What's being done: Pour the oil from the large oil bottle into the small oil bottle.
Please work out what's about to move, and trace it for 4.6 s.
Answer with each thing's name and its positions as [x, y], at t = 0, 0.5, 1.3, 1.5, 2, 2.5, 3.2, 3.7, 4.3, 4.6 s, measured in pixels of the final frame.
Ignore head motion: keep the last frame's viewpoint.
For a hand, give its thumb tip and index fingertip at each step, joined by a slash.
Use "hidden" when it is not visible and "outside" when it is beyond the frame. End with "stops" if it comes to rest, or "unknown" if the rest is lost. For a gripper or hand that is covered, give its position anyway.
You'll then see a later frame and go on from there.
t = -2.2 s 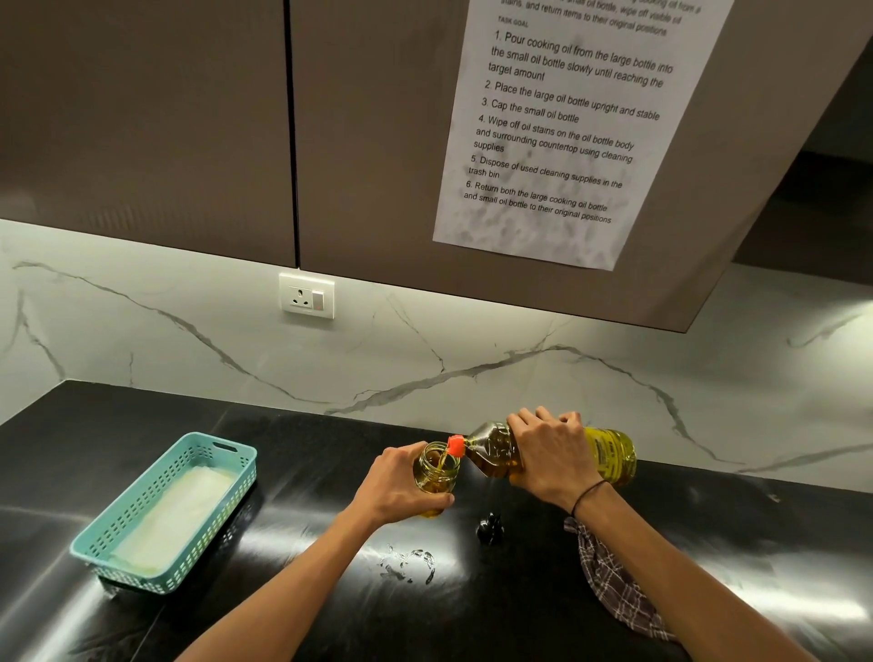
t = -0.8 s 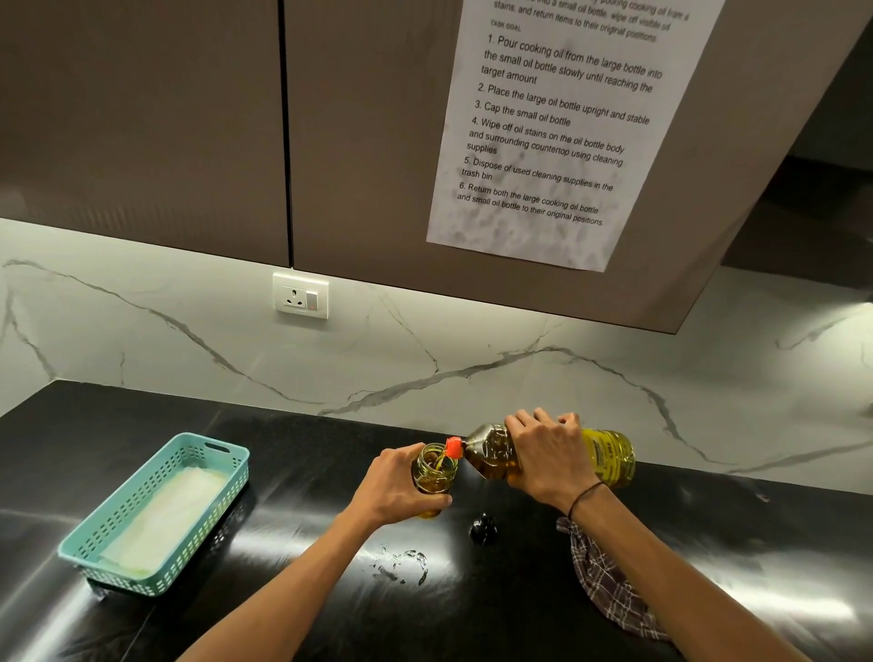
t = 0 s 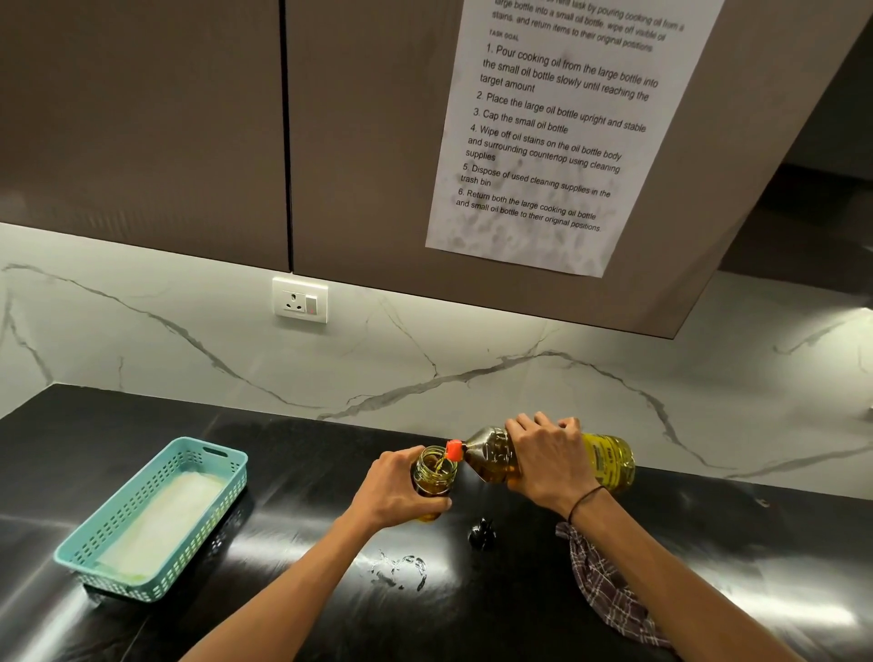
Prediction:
large clear plastic oil bottle: [546, 459] [546, 458] [546, 457] [547, 457] [547, 455] [546, 455] [547, 458] [523, 485] [507, 498] [461, 506]
small amber oil bottle: [432, 482] [432, 480] [433, 479] [434, 478] [436, 475] [437, 475] [436, 475] [430, 471] [416, 476] [391, 492]
left hand: [454, 501]/[443, 466] [455, 500]/[441, 465] [456, 498]/[441, 461] [455, 498]/[440, 462] [458, 494]/[445, 457] [457, 492]/[444, 459] [457, 494]/[445, 459] [449, 491]/[440, 458] [438, 500]/[427, 460] [417, 514]/[402, 471]
right hand: [497, 479]/[512, 435] [498, 478]/[512, 435] [497, 477]/[513, 433] [500, 476]/[514, 435] [501, 474]/[516, 433] [501, 473]/[515, 433] [502, 476]/[516, 435] [483, 495]/[505, 454] [479, 494]/[500, 470] [435, 501]/[463, 476]

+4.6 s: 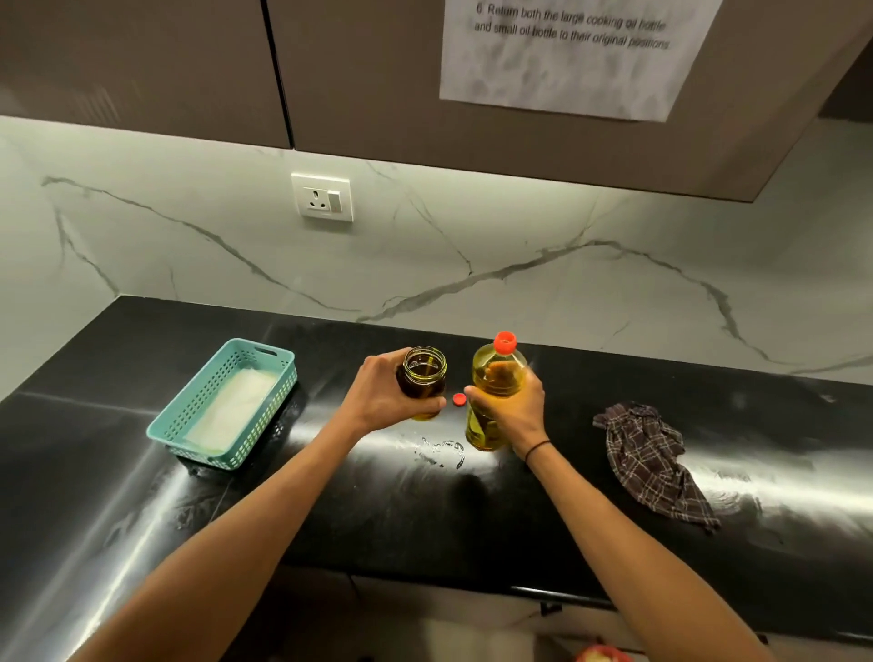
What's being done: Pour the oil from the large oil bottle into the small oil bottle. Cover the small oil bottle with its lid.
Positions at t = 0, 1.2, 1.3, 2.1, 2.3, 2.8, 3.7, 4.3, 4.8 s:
large clear plastic oil bottle: [494, 396] [445, 426] stops
small amber oil bottle: [421, 381] [388, 410] [390, 412] [399, 423] [412, 415] [456, 382] [484, 369] [491, 364] [494, 359]
black bottle lid: [514, 421] [514, 421] [514, 421] [512, 422] [515, 393] [491, 335] [496, 334] [503, 325] [505, 320]
left hand: [447, 400]/[432, 362] [414, 427]/[399, 389] [417, 431]/[401, 394] [426, 442]/[415, 405] [438, 436]/[426, 398] [480, 399]/[471, 365] [506, 384]/[488, 366] [491, 367]/[485, 360] [504, 368]/[492, 351]
right hand: [466, 390]/[495, 367] [513, 421]/[520, 394] [512, 431]/[518, 393] [513, 422]/[514, 408] [510, 403]/[510, 385] [482, 359]/[463, 329] [472, 355]/[484, 319] [474, 349]/[482, 289] [485, 358]/[516, 259]

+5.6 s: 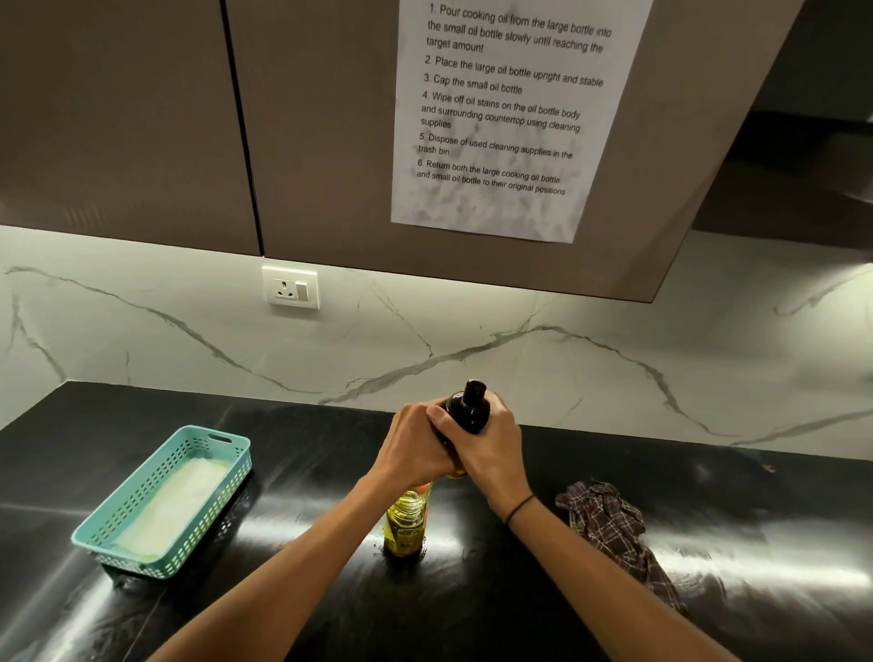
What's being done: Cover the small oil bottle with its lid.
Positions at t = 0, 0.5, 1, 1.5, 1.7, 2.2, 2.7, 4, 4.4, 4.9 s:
small amber oil bottle: [458, 442] [463, 449] [458, 444] [465, 445] [463, 444] [468, 421] [474, 405] [668, 385] [764, 354] [777, 296]
black bottle lid: [469, 407] [473, 408] [465, 403] [475, 401] [474, 402] [468, 383] [472, 363] [688, 337] [788, 304] [810, 236]
brown cabinet door with instruction sheet: [491, 130] [491, 130] [491, 130] [491, 130] [491, 130] [491, 130] [491, 130] [491, 130] outside outside
left hand: [472, 452]/[463, 434] [489, 459]/[475, 435] [475, 450]/[467, 428] [483, 453]/[482, 432] [478, 455]/[471, 433] [495, 435]/[482, 406] [521, 379]/[500, 371] [513, 257]/[525, 261] [514, 276]/[526, 289] [426, 353]/[444, 337]
right hand: [423, 410]/[456, 397] [456, 436]/[448, 363] [432, 432]/[471, 356] [436, 418]/[441, 383] [430, 412]/[451, 372] [433, 455]/[473, 395] [431, 414]/[476, 383] [619, 387]/[659, 365] [710, 356]/[758, 340] [735, 305]/[768, 290]

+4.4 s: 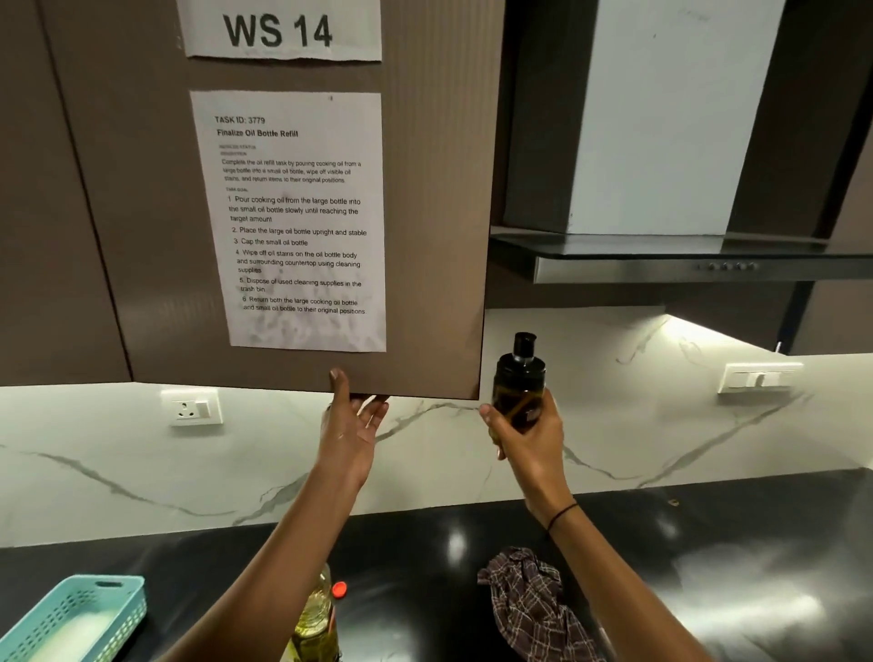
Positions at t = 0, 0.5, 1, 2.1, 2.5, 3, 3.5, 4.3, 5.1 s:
small amber oil bottle: [517, 396] [488, 354] [386, 289] [351, 336] [457, 415] [450, 482] [420, 495] [396, 595] [396, 638]
black bottle lid: [521, 358] [492, 313] [385, 250] [352, 288] [458, 383] [452, 451] [421, 468] [392, 572] [396, 617]
brown cabinet door with instruction sheet: [289, 184] [218, 168] outside outside [278, 219] [299, 223] [301, 274] [310, 337] [310, 337]
left hand: [339, 367]/[365, 376] [234, 439]/[267, 425] [85, 538]/[117, 513] [95, 512]/[165, 479] [309, 423]/[330, 415] [366, 375]/[376, 381] [369, 363]/[377, 378] [338, 517]/[336, 519] [292, 626]/[269, 609]
right hand: [483, 405]/[513, 386] [459, 365]/[487, 351] [355, 299]/[382, 292] [321, 347]/[346, 329] [424, 434]/[439, 413] [425, 493]/[449, 475] [395, 510]/[417, 491] [377, 617]/[399, 594] [370, 657]/[406, 622]

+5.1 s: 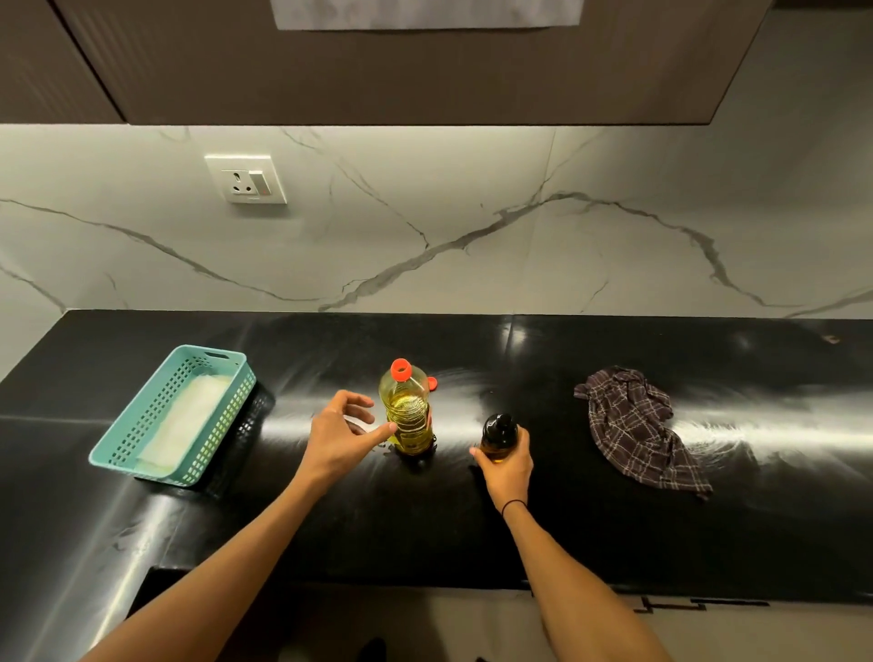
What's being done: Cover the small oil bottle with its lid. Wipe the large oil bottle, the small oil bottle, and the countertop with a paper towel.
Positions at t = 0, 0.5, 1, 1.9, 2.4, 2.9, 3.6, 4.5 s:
large clear plastic oil bottle: [408, 411] [408, 408] [408, 405] [406, 400] [405, 403] [401, 404] [401, 403] [386, 404]
red bottle cap: [431, 384] [431, 384] [433, 374] [438, 353] [411, 362] [399, 369] hidden [403, 372]
left hand: [397, 427]/[371, 406] [428, 421]/[393, 376] [426, 414]/[399, 388] [428, 410]/[396, 377] [431, 410]/[399, 373] [430, 408]/[398, 376] [428, 406]/[396, 383] [201, 441]/[188, 434]
right hand: [472, 455]/[508, 429] [507, 372]/[513, 354] [424, 395]/[430, 372] [430, 358]/[429, 356] [401, 373]/[395, 355] [393, 374]/[397, 363] [382, 362]/[418, 368] [183, 392]/[186, 384]

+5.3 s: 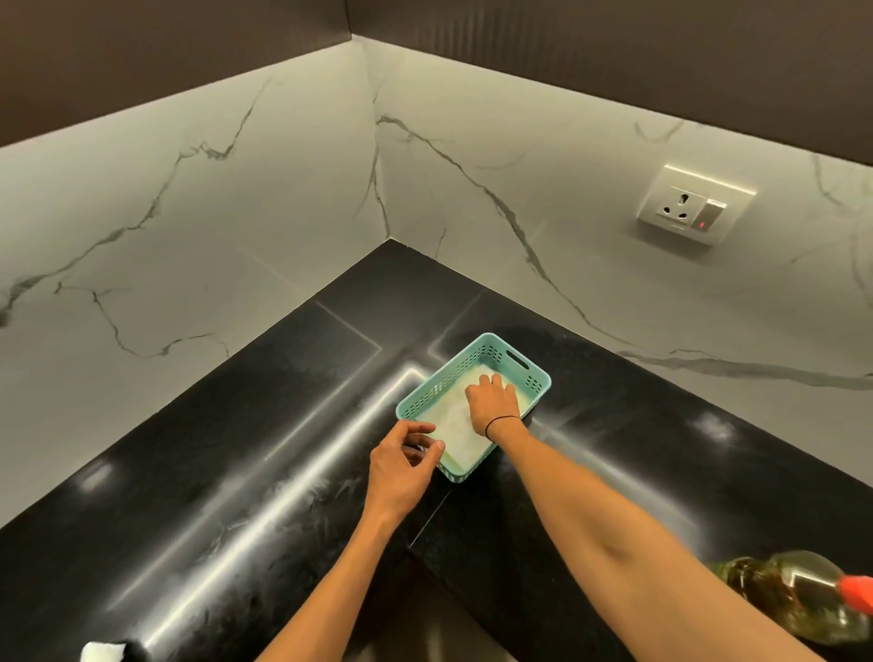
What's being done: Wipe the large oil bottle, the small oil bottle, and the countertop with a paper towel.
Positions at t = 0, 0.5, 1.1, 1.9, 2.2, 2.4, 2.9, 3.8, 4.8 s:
large clear plastic oil bottle: [791, 595] [791, 595] [791, 595] [791, 595] [791, 595] [791, 595] [806, 622] [813, 625] [809, 618]
white paper towel: [460, 419] [471, 409] [498, 398] [860, 585] outside [856, 588] [829, 592] [854, 593] [864, 607]
left hand: [441, 444]/[432, 429] [450, 423]/[442, 410] [478, 397]/[473, 391] [815, 528]/[810, 514] [806, 540]/[805, 508] [749, 588]/[784, 539] outside/[833, 580] outside/[836, 573] [855, 656]/[833, 578]
right hand: [483, 403]/[477, 394] [485, 397]/[482, 397] [513, 373]/[518, 377] outside outside [855, 613]/[861, 573] [851, 630]/[867, 607] [860, 615]/[860, 565] outside

